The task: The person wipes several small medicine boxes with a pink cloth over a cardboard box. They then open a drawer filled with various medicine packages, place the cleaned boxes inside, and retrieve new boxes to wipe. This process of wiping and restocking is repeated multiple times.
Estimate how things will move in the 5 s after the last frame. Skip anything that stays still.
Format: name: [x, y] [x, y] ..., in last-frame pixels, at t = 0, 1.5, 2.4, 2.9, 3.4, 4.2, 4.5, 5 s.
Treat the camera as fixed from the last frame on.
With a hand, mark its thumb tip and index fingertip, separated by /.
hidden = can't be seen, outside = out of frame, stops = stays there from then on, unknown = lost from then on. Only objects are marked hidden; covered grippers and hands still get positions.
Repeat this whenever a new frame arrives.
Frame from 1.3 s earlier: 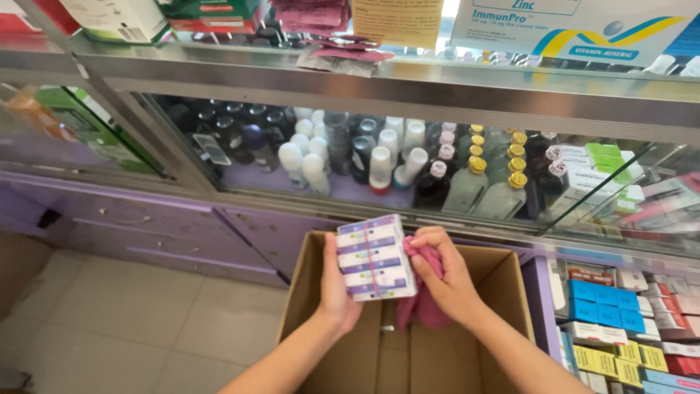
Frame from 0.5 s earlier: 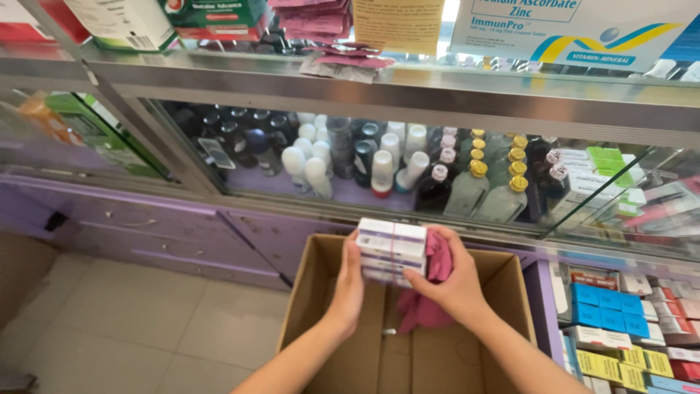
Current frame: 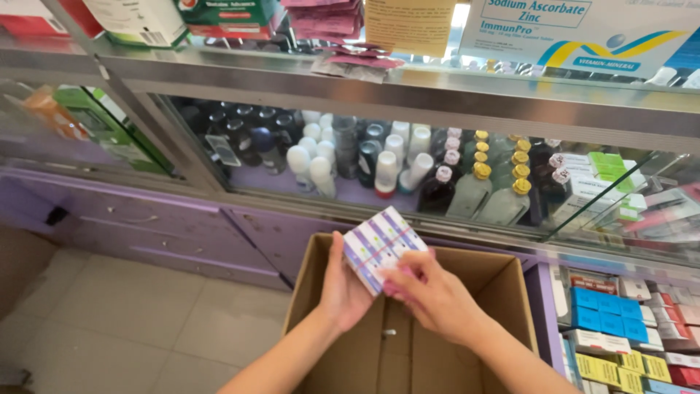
rubber-banded bundle of white and purple medicine boxes: [383, 248] [397, 278] [397, 276] [385, 258] [390, 259] [382, 264] [378, 258] [386, 270]
pink cloth: [400, 282] [425, 300] [436, 298] [439, 291] [441, 294] [424, 287] [424, 293] [436, 300]
left hand: [333, 233]/[384, 230] [404, 285]/[405, 241] [402, 294]/[403, 240] [376, 263]/[380, 228] [367, 258]/[376, 236] [364, 248]/[380, 230] [359, 257]/[364, 221] [364, 259]/[372, 229]
right hand: [402, 297]/[384, 276] [418, 273]/[411, 262] [435, 252]/[429, 246] [436, 248]/[434, 235] [416, 281]/[419, 244] [416, 295]/[416, 257] [431, 278]/[426, 264] [429, 268]/[425, 255]

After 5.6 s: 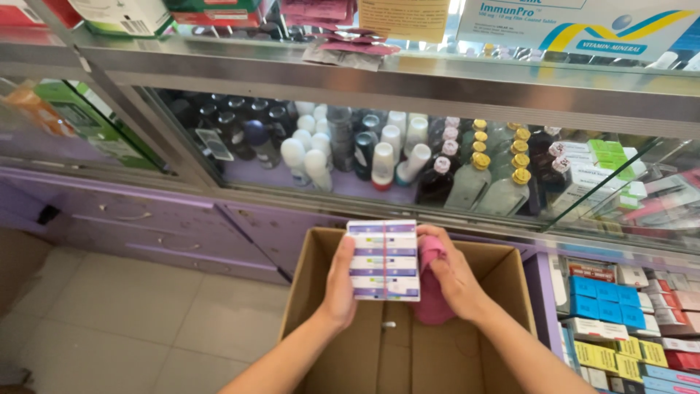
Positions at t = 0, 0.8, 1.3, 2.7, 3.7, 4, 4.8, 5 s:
rubber-banded bundle of white and purple medicine boxes: [384, 260] [392, 269] [397, 270] [398, 266] [385, 260] stops
left hand: [345, 240]/[369, 231] [348, 250]/[367, 236] [348, 254]/[373, 238] [399, 272]/[384, 242] [358, 236]/[377, 235] [356, 235]/[380, 235] [351, 235]/[374, 231] [351, 235]/[374, 232]
right hand: [431, 258]/[417, 231] [432, 257]/[414, 233] [438, 251]/[417, 236] [433, 262]/[428, 252] [437, 249]/[437, 232] [421, 262]/[421, 245] stops

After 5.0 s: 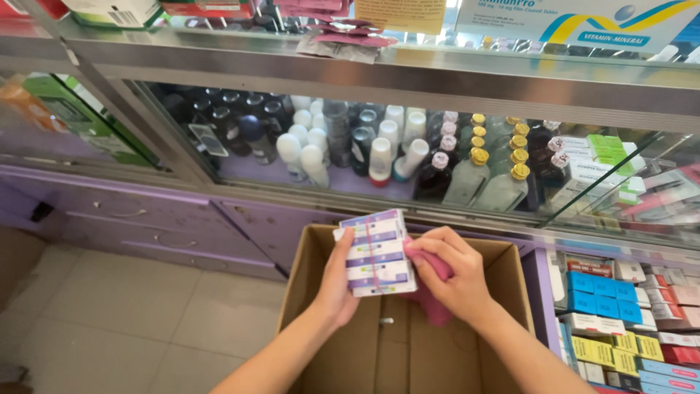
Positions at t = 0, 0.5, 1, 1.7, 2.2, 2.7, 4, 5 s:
rubber-banded bundle of white and purple medicine boxes: [376, 254] [361, 241] [359, 241] [355, 240] [359, 243] [381, 256] [394, 289] [363, 255]
pink cloth: [432, 282] [420, 287] [391, 280] [422, 303] [415, 291] [423, 305] [437, 295] [425, 320]
left hand: [347, 232]/[370, 229] [330, 222]/[362, 218] [330, 229]/[344, 224] [325, 228]/[341, 222] [325, 226]/[350, 222] [351, 237]/[370, 231] [378, 256]/[409, 250] [332, 230]/[359, 223]
right hand: [414, 256]/[412, 244] [414, 269]/[407, 254] [392, 286]/[383, 269] [404, 274]/[396, 260] [409, 263]/[402, 249] [390, 287]/[401, 231] [418, 264]/[411, 249] [385, 332]/[390, 249]

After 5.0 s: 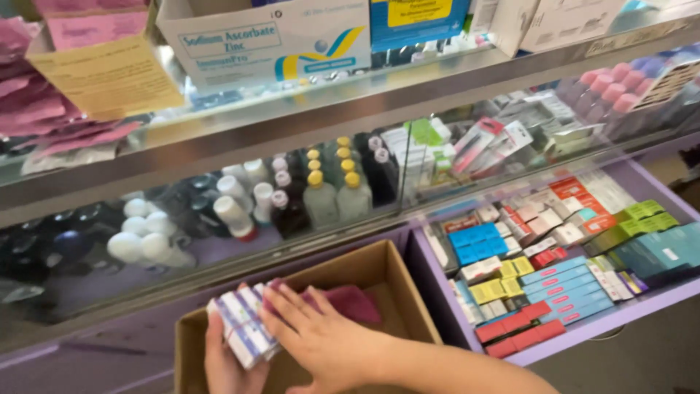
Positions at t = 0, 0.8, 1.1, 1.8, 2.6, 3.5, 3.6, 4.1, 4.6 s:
rubber-banded bundle of white and purple medicine boxes: [249, 323] [290, 311] [288, 321] [284, 329] [290, 330] [302, 306] [300, 305] [302, 309] [301, 312]
left hand: [212, 313]/[246, 288] [270, 322]/[245, 282] [243, 348]/[229, 291] [242, 363]/[230, 291] [229, 365]/[240, 291] [254, 314]/[268, 286] [270, 312]/[279, 288] [284, 316]/[277, 298] [285, 317]/[280, 299]
right hand: [291, 391]/[263, 309] [320, 314]/[297, 274] [323, 292]/[306, 246] [308, 284]/[290, 257] [315, 276]/[291, 256] [304, 283]/[299, 246] [301, 286]/[297, 250] [309, 293]/[305, 271] [304, 297]/[296, 279]

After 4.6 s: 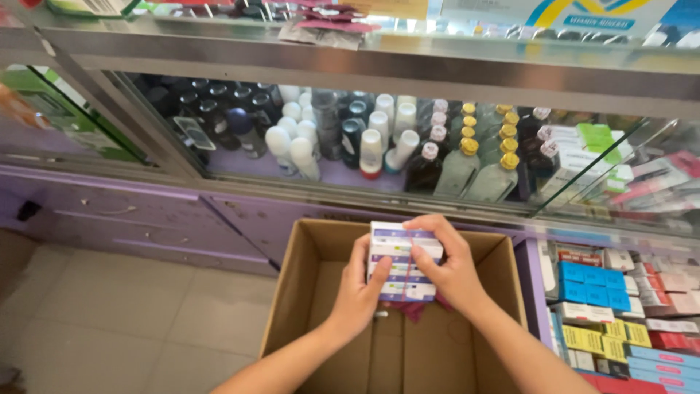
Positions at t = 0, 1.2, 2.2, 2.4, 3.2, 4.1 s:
rubber-banded bundle of white and purple medicine boxes: [404, 262] [381, 248] [383, 250] [395, 257] [401, 261] outside
left hand: [389, 259]/[384, 240] [354, 237]/[369, 229] [357, 243]/[366, 230] [365, 252]/[375, 234] [369, 257]/[365, 212] outside
right hand: [413, 249]/[411, 229] [386, 293]/[402, 207] [415, 244]/[420, 195] [417, 236]/[411, 202] [429, 240]/[425, 204] outside

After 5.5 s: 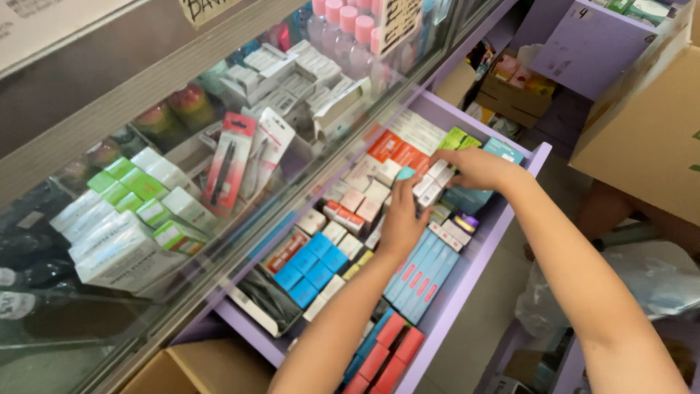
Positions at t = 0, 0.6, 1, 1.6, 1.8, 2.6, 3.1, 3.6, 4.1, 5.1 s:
rubber-banded bundle of white and purple medicine boxes: [433, 184] [432, 182] [433, 185] [425, 197] [425, 198] [425, 201] stops
left hand: [431, 209]/[418, 176] [428, 208]/[420, 180] [423, 218]/[426, 184] [398, 211]/[414, 180] [400, 211]/[414, 180] [404, 207]/[417, 185] [406, 203]/[410, 191] [407, 208]/[407, 198] [410, 215]/[407, 207] [424, 228]/[409, 205]
right hand: [449, 187]/[430, 164] [450, 180]/[434, 160] [448, 179]/[434, 160] [443, 183]/[430, 174] [439, 182]/[430, 172] [434, 182]/[428, 179] [439, 192]/[420, 183] [441, 196]/[426, 192] [436, 194]/[427, 192] [439, 214]/[428, 179]

